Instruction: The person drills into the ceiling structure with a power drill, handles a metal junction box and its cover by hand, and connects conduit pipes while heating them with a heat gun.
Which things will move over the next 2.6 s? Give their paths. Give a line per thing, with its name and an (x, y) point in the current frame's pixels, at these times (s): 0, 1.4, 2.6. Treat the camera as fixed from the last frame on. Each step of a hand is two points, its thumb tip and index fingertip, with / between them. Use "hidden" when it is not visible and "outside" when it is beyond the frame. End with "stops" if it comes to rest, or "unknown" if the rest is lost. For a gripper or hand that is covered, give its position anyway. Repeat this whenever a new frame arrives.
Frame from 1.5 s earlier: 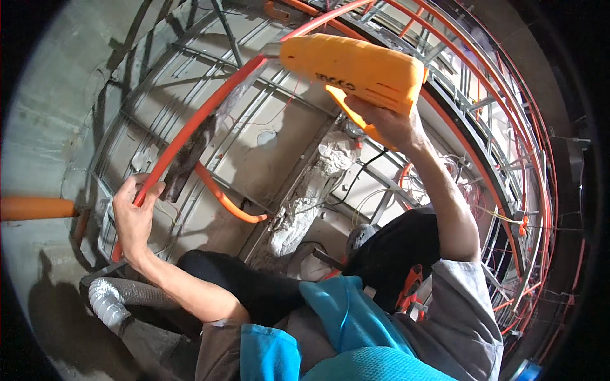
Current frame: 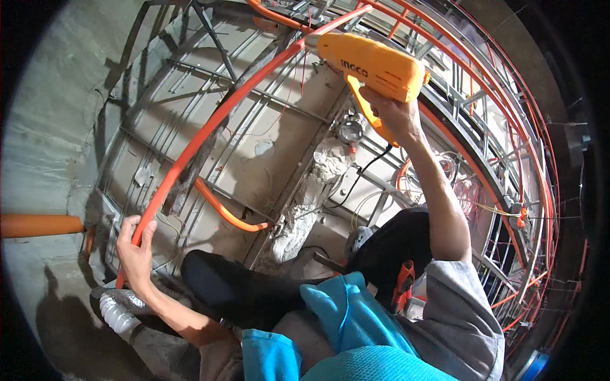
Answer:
yellow heat gun: (370, 69) (374, 80) (348, 125)
long orange conduit pipe: (259, 76) (282, 86) (257, 138)
left hand: (152, 221)/(144, 224) (207, 260)/(199, 254) (215, 253)/(207, 249)
right hand: (362, 90)/(368, 84) (377, 105)/(380, 89) (367, 155)/(364, 121)

